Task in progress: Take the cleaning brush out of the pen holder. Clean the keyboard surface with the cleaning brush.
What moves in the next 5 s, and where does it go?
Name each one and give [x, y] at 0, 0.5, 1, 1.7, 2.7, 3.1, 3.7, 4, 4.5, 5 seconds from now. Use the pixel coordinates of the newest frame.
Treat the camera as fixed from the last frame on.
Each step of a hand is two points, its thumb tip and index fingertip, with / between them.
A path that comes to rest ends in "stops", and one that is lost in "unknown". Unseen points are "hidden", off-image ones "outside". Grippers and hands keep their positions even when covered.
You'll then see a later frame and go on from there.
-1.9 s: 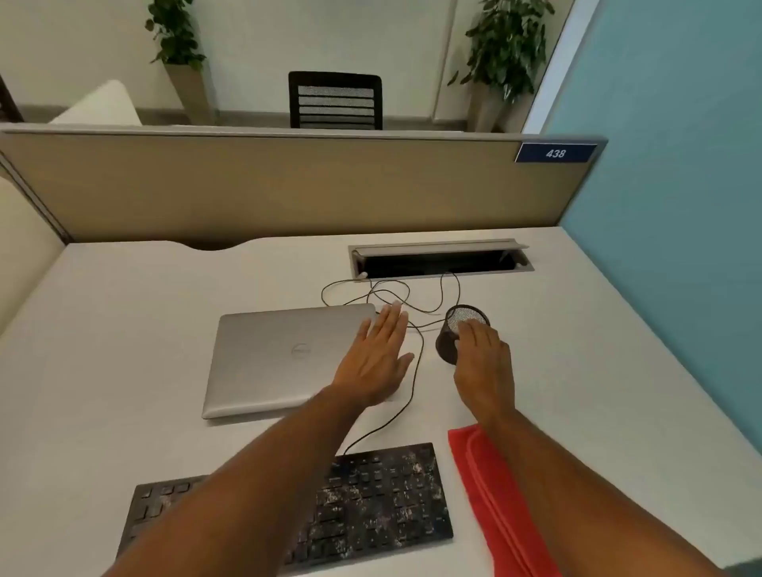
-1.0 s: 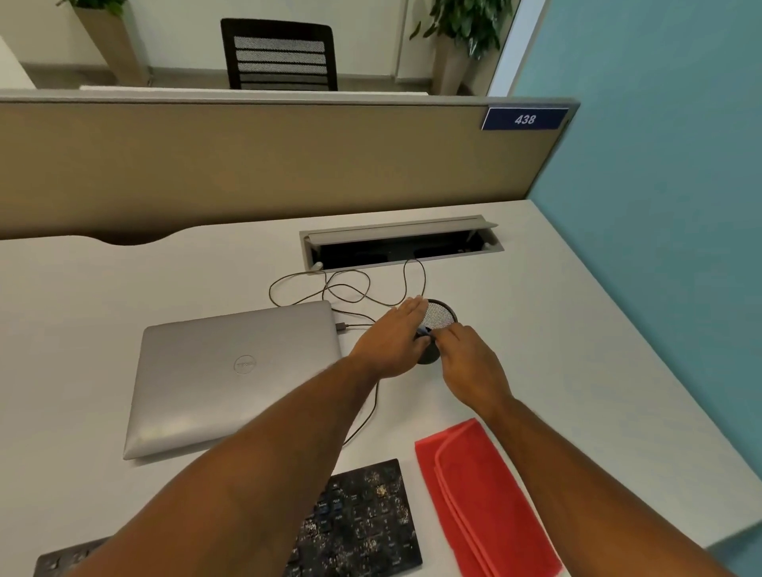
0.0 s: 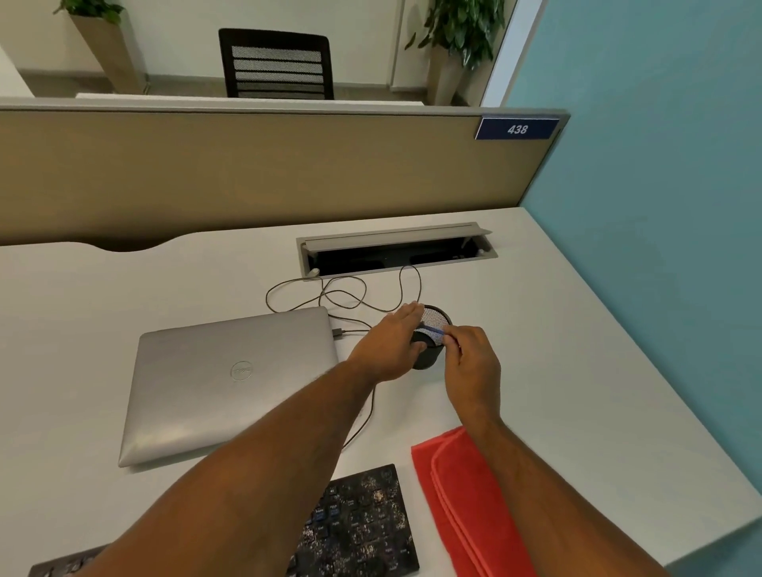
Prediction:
small blue cleaning brush: [437, 331] [430, 345] [313, 414] [86, 571] outside outside outside outside outside outside
left hand: [422, 343]/[419, 303] [389, 361]/[382, 312] [254, 453]/[239, 395] outside outside outside outside outside outside outside
right hand: [446, 339]/[448, 330] [455, 358]/[455, 345] [341, 414]/[340, 401] [104, 570]/[85, 562] outside outside outside outside outside outside

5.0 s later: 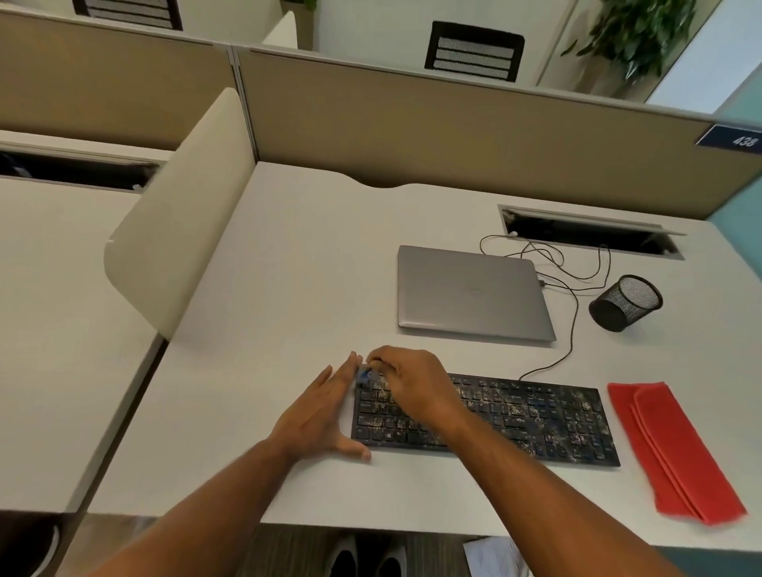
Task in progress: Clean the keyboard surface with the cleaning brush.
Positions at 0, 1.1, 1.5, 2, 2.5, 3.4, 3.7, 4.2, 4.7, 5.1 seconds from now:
small blue cleaning brush: [368, 374] [375, 373] [382, 370] [381, 370] [392, 369] [398, 381] [397, 378] [399, 373] [386, 373] [396, 365]
right hand: [376, 362]/[367, 361] [383, 375]/[378, 371] [392, 368]/[388, 365] [391, 362]/[384, 356] [405, 362]/[396, 353] [410, 373]/[403, 367] [410, 370]/[405, 368] [409, 364]/[404, 364] [396, 365]/[390, 362] [407, 354]/[399, 351]

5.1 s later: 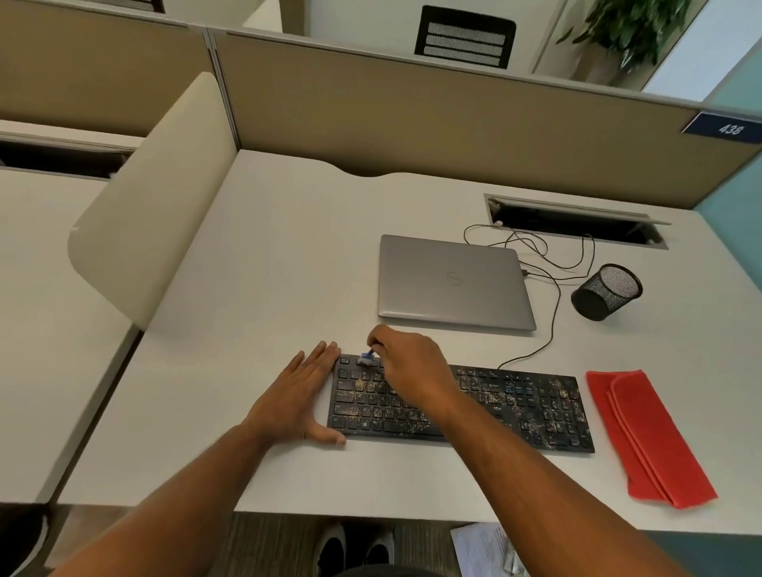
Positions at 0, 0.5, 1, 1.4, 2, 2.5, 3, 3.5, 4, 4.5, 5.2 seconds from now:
small blue cleaning brush: [370, 355] [344, 377] [336, 406] [332, 411] [331, 428] [330, 425] [355, 430] [374, 430] [370, 417] [371, 418] [350, 420]
right hand: [382, 344]/[374, 340] [355, 378]/[341, 375] [346, 404]/[335, 401] [343, 407]/[334, 402] [339, 422]/[329, 414] [335, 414]/[336, 410] [359, 416]/[359, 414] [376, 403]/[377, 412] [377, 398]/[378, 402] [375, 399]/[376, 399] [359, 419]/[359, 416]

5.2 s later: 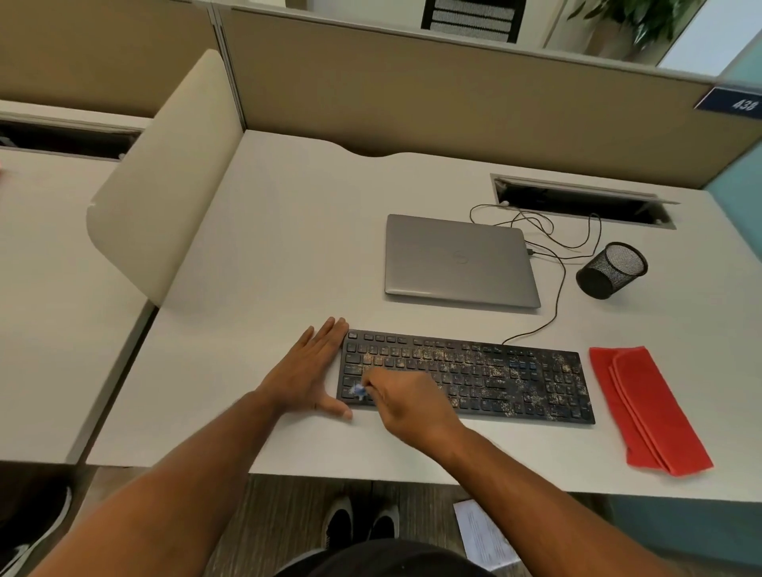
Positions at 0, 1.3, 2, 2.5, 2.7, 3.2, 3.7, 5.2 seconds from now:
small blue cleaning brush: [360, 388] [373, 365] [346, 357] [353, 355] [363, 361] [367, 360] [368, 382] [376, 353]
right hand: [368, 387]/[367, 384] [378, 349]/[379, 351] [351, 345]/[345, 344] [366, 343]/[361, 341] [378, 356]/[365, 349] [375, 348]/[379, 354] [374, 366]/[380, 375] [390, 343]/[386, 346]

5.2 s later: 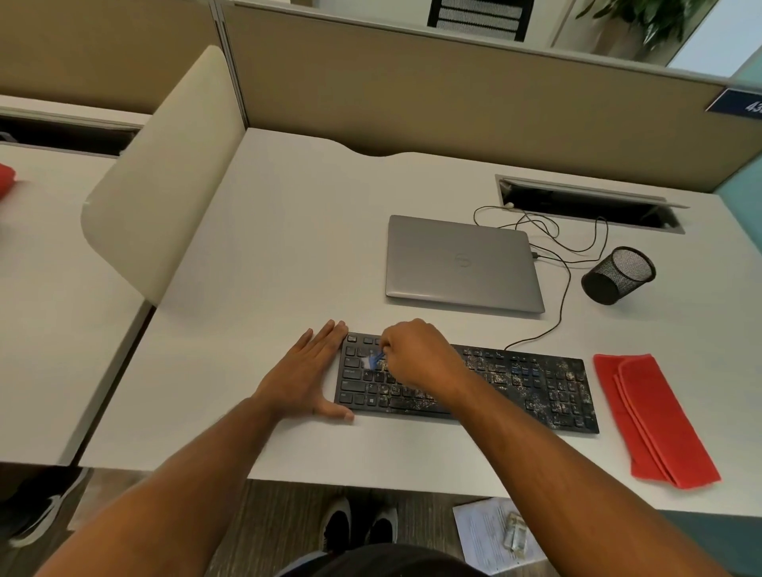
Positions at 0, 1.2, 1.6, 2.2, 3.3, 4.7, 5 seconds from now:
small blue cleaning brush: [375, 358] [397, 356] [370, 351] [384, 345] [374, 352] [393, 360] [389, 360]
right hand: [390, 348]/[385, 351] [404, 348]/[399, 346] [388, 348]/[387, 352] [403, 339]/[395, 345] [396, 346]/[383, 347] [405, 351]/[397, 350] [407, 364]/[397, 362]

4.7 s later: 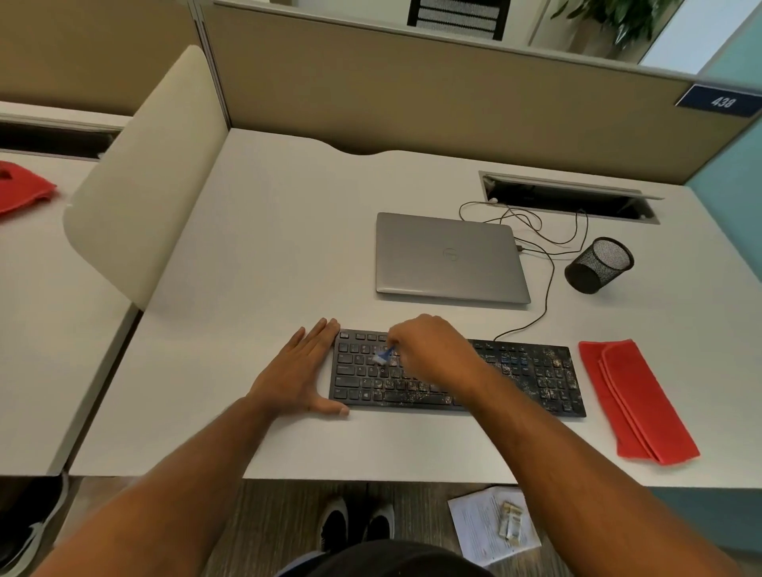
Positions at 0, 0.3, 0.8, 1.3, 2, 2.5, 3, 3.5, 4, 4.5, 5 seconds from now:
small blue cleaning brush: [386, 353] [382, 354] [385, 361] [394, 350] [392, 351] [398, 318] [409, 344] [429, 345] [410, 335] [410, 343] [402, 372]
right hand: [398, 344]/[390, 343] [400, 357]/[390, 356] [396, 352]/[391, 354] [402, 341]/[397, 342] [399, 340]/[400, 342] [409, 319]/[404, 322] [415, 338]/[414, 340] [432, 341]/[436, 342] [424, 333]/[418, 340] [425, 348]/[418, 352] [412, 363]/[410, 360]

